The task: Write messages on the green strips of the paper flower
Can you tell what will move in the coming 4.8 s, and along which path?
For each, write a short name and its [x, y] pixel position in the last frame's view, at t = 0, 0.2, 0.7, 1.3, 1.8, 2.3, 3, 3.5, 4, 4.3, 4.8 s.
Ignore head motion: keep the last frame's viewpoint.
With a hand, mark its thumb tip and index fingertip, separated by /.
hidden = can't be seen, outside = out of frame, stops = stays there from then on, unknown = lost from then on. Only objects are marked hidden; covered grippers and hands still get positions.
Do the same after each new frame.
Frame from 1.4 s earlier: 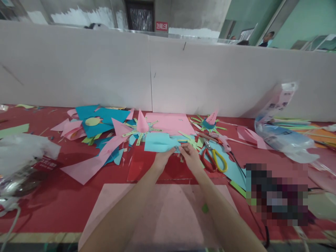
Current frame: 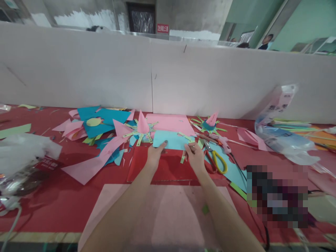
left hand: [163, 141]/[163, 139] [159, 140]/[159, 138] [166, 142]/[160, 134] [160, 139]/[161, 137] [160, 141]/[160, 139] [158, 141]/[157, 138] [167, 144]/[169, 142] [172, 147]/[174, 145] [173, 148]/[174, 145] [171, 145]/[170, 143] [163, 140]/[160, 139]
right hand: [186, 145]/[188, 148] [188, 145]/[191, 148] [190, 144]/[191, 147] [191, 143]/[193, 147] [190, 144]/[192, 148] [189, 144]/[191, 148] [187, 145]/[190, 149] [180, 147]/[182, 151] [181, 147]/[181, 150] [183, 146]/[185, 150] [188, 144]/[189, 148]

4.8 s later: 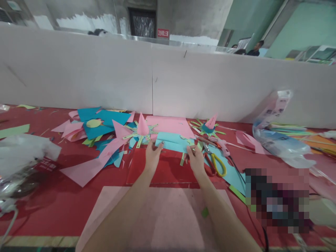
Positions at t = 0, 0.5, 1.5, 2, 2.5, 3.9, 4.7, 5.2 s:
light blue paper sheet: [173, 142] [174, 142] [174, 142] [174, 139] [177, 139] [180, 140] [177, 142] [179, 143]
left hand: [163, 142]/[161, 141] [159, 142]/[158, 140] [159, 142]/[157, 140] [162, 143]/[163, 141] [168, 146]/[162, 149] [173, 148]/[167, 151] [167, 145]/[167, 145] [167, 145]/[168, 145]
right hand: [188, 147]/[189, 151] [189, 146]/[191, 151] [189, 147]/[189, 152] [193, 146]/[194, 150] [195, 145]/[196, 148] [195, 146]/[188, 161] [190, 147]/[190, 153] [187, 150]/[188, 154]

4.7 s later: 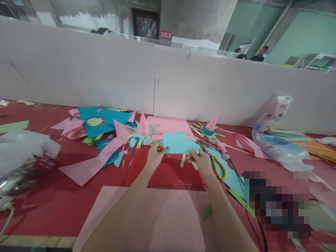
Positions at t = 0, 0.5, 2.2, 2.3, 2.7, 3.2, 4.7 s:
light blue paper sheet: [178, 143] [179, 145] [174, 146] [174, 147] [173, 143] [176, 137] [174, 137]
left hand: [167, 146]/[168, 146] [168, 146]/[169, 146] [177, 154]/[178, 152] unknown
right hand: [191, 149]/[191, 155] [188, 152]/[188, 156] [181, 154]/[180, 159] [181, 155]/[181, 160] [180, 155]/[185, 163] [182, 153]/[188, 163] [181, 153]/[182, 159]

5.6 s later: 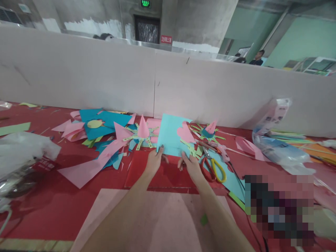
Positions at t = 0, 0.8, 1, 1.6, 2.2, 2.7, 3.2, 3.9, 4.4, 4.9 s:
light blue paper sheet: [172, 137] [175, 144] [175, 144] [172, 149] [171, 145] [171, 147] [174, 149] [175, 151] [177, 153] [176, 156]
left hand: [166, 149]/[168, 151] [165, 148]/[166, 146] [164, 148]/[165, 146] [159, 144]/[160, 143] [172, 152]/[172, 149] [165, 149]/[167, 147] unknown
right hand: [182, 153]/[180, 166] [188, 151]/[185, 163] [189, 151]/[186, 163] [182, 161]/[178, 164] [177, 160]/[182, 166] [183, 154]/[182, 157] [181, 156]/[182, 160] [186, 155]/[186, 156] [186, 155]/[183, 154] [184, 160]/[181, 156]

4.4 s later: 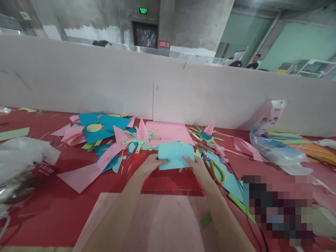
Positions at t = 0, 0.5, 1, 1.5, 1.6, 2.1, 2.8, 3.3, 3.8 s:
light blue paper sheet: [176, 155] [175, 158] [174, 158] [172, 155] [171, 154] [174, 153] [174, 147] [163, 146] [166, 147]
scissors with red and yellow handles: [213, 170] [213, 170] [213, 170] [213, 170] [213, 170] [213, 170] [213, 170] [213, 170] [212, 162]
left hand: [170, 160]/[170, 159] [169, 161]/[170, 157] [168, 160]/[170, 157] [165, 157]/[166, 154] [164, 156]/[164, 153] [165, 157]/[165, 156] [158, 144]/[162, 144] [162, 149]/[163, 147] [160, 151]/[161, 150]
right hand: [185, 157]/[182, 156] [183, 162]/[180, 158] [183, 160]/[179, 160] [190, 157]/[189, 161] [192, 155]/[191, 159] [187, 160]/[190, 161] [184, 157]/[187, 160] [201, 153]/[199, 153] [207, 164]/[212, 158]

